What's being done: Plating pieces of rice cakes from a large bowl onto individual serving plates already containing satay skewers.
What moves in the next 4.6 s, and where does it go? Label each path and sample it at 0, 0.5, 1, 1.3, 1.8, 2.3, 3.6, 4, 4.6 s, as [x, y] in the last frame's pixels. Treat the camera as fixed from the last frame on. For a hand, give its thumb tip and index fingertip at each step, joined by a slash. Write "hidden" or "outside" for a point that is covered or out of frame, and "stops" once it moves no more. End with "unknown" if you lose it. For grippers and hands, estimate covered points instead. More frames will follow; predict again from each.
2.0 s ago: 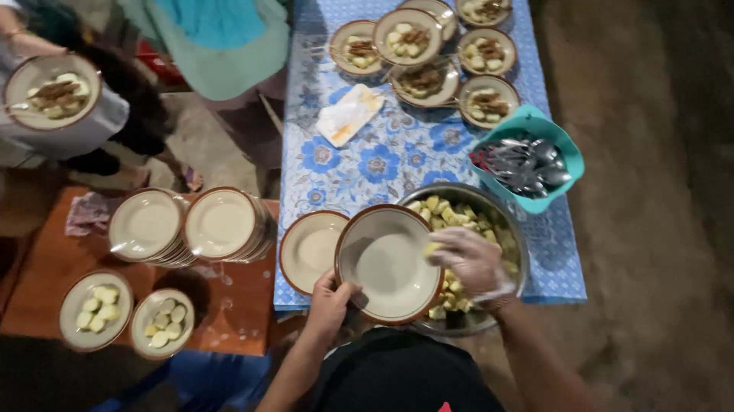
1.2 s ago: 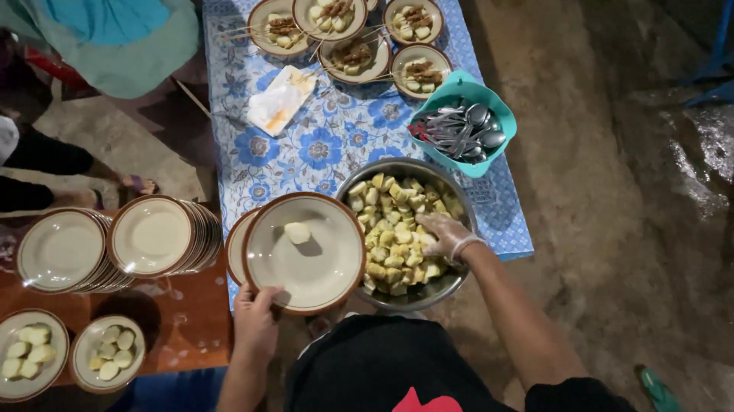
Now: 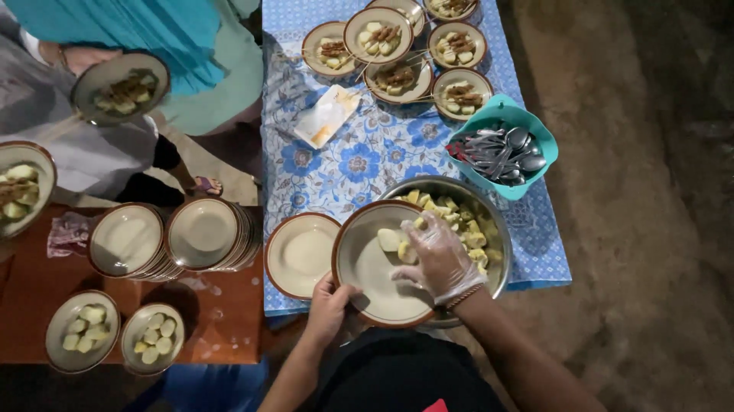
brown-rimmed cream plate: [388, 264] [390, 266] [386, 264] [390, 264] [384, 272] [300, 295] [327, 289] [341, 285] [367, 271]
pale rice cake slice: [389, 239] [384, 240] [383, 239] [387, 240] [378, 248] [287, 275] [315, 272] [331, 268] [358, 253]
handful of rice cake slices: [411, 243] [395, 258] [398, 262] [400, 262] [399, 258] [313, 281] [339, 278] [353, 275] [379, 263]
left hand: [356, 289]/[358, 273] [354, 294]/[356, 273] [352, 292]/[355, 271] [357, 291]/[358, 275] [357, 303]/[352, 292] [292, 354]/[287, 340] [311, 329]/[296, 299] [321, 324]/[310, 304] [346, 324]/[344, 304]
right hand: [391, 276]/[404, 222] [377, 285]/[367, 275] [406, 260]/[415, 242] [409, 255]/[408, 242] [386, 280]/[381, 245] [422, 222]/[431, 196] [458, 263]/[457, 256] [459, 278]/[451, 254] [486, 275]/[471, 255]

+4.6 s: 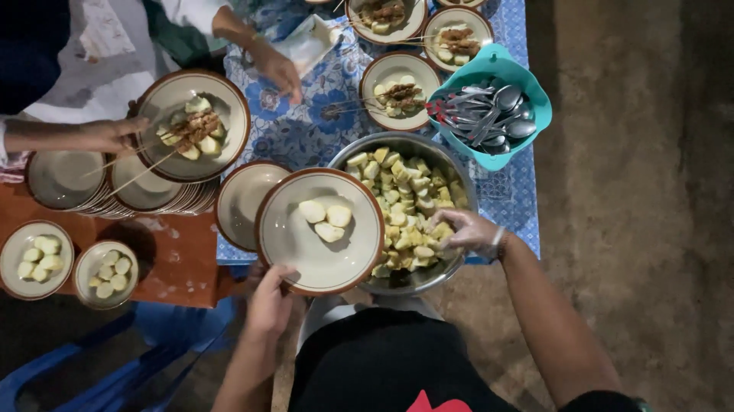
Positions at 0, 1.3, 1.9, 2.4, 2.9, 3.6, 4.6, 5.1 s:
brown-rimmed cream plate: [320, 231] [385, 227] [389, 227] [368, 237] [209, 290] [189, 273] [181, 275] [181, 275]
pale rice cake slice: [312, 211] [362, 212] [367, 213] [348, 223] [183, 296] [177, 273] hidden hidden
handful of rice cake slices: [334, 223] [394, 208] [399, 208] [379, 217] [207, 268] [194, 262] hidden hidden
handful of rice cake slices: [442, 232] [401, 242] [394, 250] [378, 260] [223, 300] [191, 284] hidden hidden
yellowish rice cake slice: hidden hidden hidden hidden [380, 218] [458, 215] [483, 219] [497, 228]
left hand: [291, 283]/[291, 262] [357, 257]/[350, 247] [358, 261]/[358, 242] [340, 273]/[340, 267] [201, 338]/[185, 319] [191, 299]/[190, 293] [195, 209]/[198, 219] [175, 191]/[164, 211]
right hand: [443, 247]/[431, 225] [399, 263]/[404, 233] [403, 263]/[399, 255] [392, 274]/[385, 249] [370, 223]/[369, 224] [462, 218]/[469, 195] [484, 215]/[490, 200] [497, 224]/[503, 210]

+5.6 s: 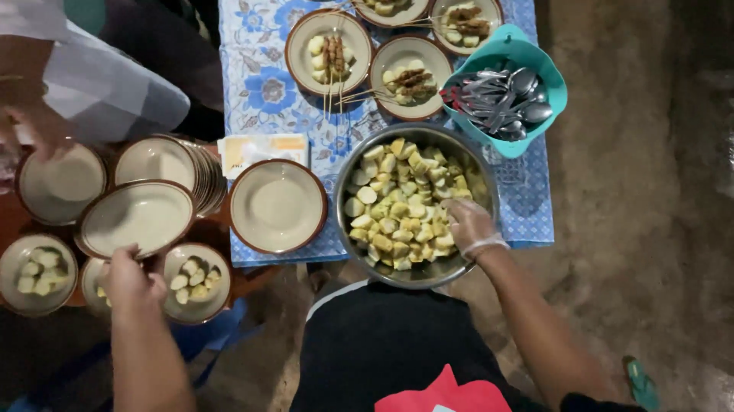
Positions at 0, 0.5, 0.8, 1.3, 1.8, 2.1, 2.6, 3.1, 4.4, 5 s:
brown-rimmed cream plate: [135, 220] [345, 260] [361, 247] [403, 249] [399, 247] [376, 245] [373, 249] [373, 263] [289, 253] [264, 248]
handful of rice cake slices: hidden hidden [449, 213] [397, 219] [409, 221] [386, 226] [377, 227] [365, 243] [295, 229] [274, 224]
left hand: [135, 243]/[120, 250] [327, 283]/[324, 280] [343, 270]/[344, 271] [375, 265]/[376, 270] [372, 268]/[371, 266] [348, 272]/[348, 270] [351, 278]/[352, 277] [350, 289]/[353, 288] [273, 286]/[271, 266] [248, 279]/[252, 270]
right hand: [449, 217]/[445, 205] [438, 233]/[435, 216] [442, 223]/[442, 204] [394, 231]/[400, 213] [413, 234]/[425, 221] [399, 236]/[402, 231] [370, 248]/[374, 213] [361, 261]/[353, 242] [441, 168]/[435, 181] [437, 172]/[442, 173]

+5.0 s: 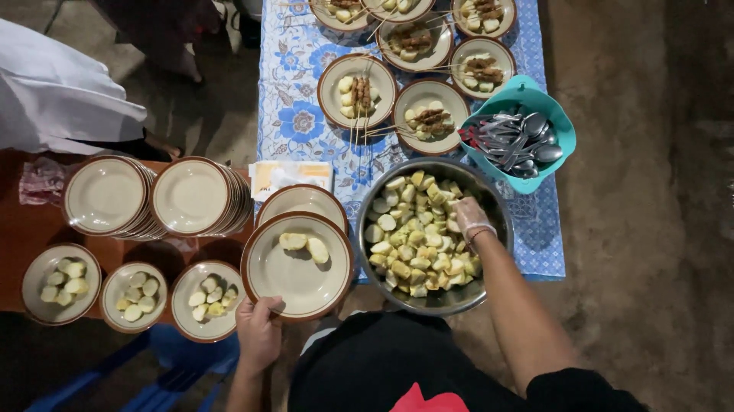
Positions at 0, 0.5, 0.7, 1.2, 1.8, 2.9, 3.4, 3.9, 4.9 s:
brown-rimmed cream plate: [297, 267] [291, 261] [295, 258] [326, 253] [381, 247] [415, 260] [414, 261] [412, 266] [410, 256]
handful of rice cake slices: [304, 245] [299, 241] [304, 239] [335, 234] [388, 230] [400, 237] [399, 239] [400, 242] [399, 234]
handful of rice cake slices: hidden hidden hidden hidden [455, 220] [423, 244] [414, 263] [411, 274] [424, 255]
left hand: [277, 296]/[281, 288] [272, 292]/[270, 289] [275, 288]/[271, 288] [304, 286]/[300, 282] [357, 271]/[357, 270] [384, 285]/[383, 287] [387, 282]/[386, 281] [386, 286]/[384, 282] [380, 282]/[378, 278]
right hand: [454, 204]/[458, 206] [453, 211]/[454, 222] [452, 211]/[453, 213] [450, 210]/[451, 214] [450, 230]/[456, 210] [417, 260]/[415, 225] [417, 271]/[416, 259] [420, 283]/[414, 271] [415, 271]/[425, 252]

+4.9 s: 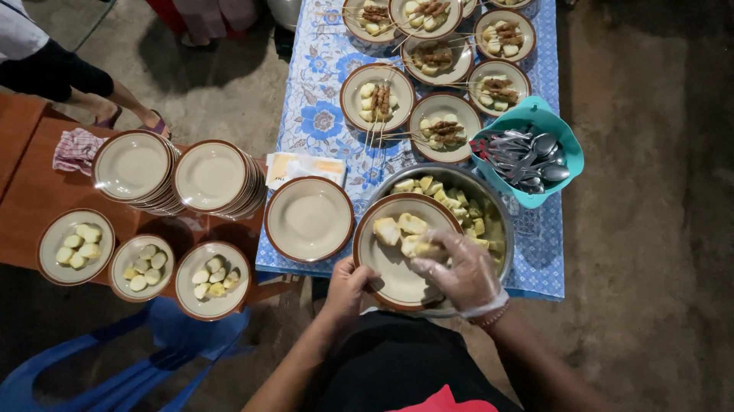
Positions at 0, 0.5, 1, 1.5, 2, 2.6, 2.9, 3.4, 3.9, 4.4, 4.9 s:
brown-rimmed cream plate: [407, 251] [413, 255] [408, 257] [397, 245] [397, 241] [350, 250] [325, 262] [355, 256] [373, 261] [218, 261] [169, 283]
handful of rice cake slices: [399, 228] [402, 229] [391, 231] [393, 222] [392, 219] [343, 231] [317, 245] [346, 238] [364, 242] [199, 247] [150, 278]
handful of rice cake slices: [420, 246] [395, 258] [393, 257] [411, 239] [399, 241] [355, 252] [330, 264] [359, 258] [374, 263] [217, 260] [166, 283]
pale rice cake slice: hidden hidden hidden hidden hidden hidden hidden [463, 265] [384, 276] [234, 272] [182, 285]
left hand: [376, 272]/[374, 268] [385, 277]/[383, 273] [381, 281]/[379, 277] [367, 271]/[365, 266] [377, 268]/[370, 265] [336, 282]/[334, 265] [313, 295]/[312, 275] [348, 285]/[340, 274] [353, 296]/[347, 290] [186, 291]/[168, 280] [152, 308]/[152, 311]
right hand: [409, 260]/[421, 243] [388, 262]/[396, 237] [406, 235]/[387, 214] [416, 225]/[413, 215] [404, 248]/[406, 240] [463, 247]/[457, 242] [442, 285]/[437, 264] [458, 261]/[456, 255] [382, 293]/[381, 289] [364, 237]/[359, 220] [329, 231]/[330, 218]

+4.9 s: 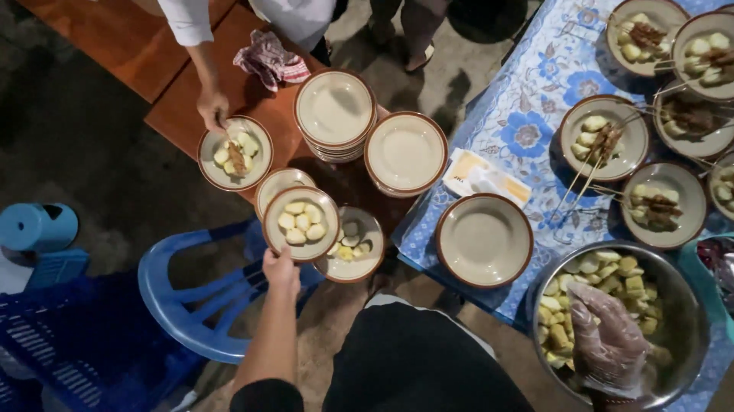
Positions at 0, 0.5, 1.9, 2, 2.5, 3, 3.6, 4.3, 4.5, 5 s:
brown-rimmed cream plate: [302, 223] [311, 220] [316, 226] stops
brown-rimmed cream plate: [406, 152] [406, 152] [394, 158] [388, 164] [482, 250] [547, 297] [579, 325] [614, 360] [598, 345] [516, 287]
handful of rice cake slices: hidden hidden hidden hidden hidden [598, 325] [655, 365] [618, 348] [675, 370] [517, 274]
left hand: [285, 242]/[283, 246] [295, 236]/[292, 236] [372, 169]/[362, 164] [366, 175]/[357, 164] [443, 259]/[438, 260] [511, 299]/[513, 295] [543, 320]/[540, 320] [574, 350]/[572, 347] [561, 336]/[556, 328] [478, 298]/[475, 292]
right hand: [578, 307]/[579, 290] [579, 315]/[582, 305] [617, 358]/[619, 343] [613, 331]/[613, 320] [595, 321]/[606, 333] [598, 333]/[593, 313] [642, 371]/[654, 350] [606, 370]/[612, 367] [670, 389]/[672, 392] [569, 348]/[578, 334]

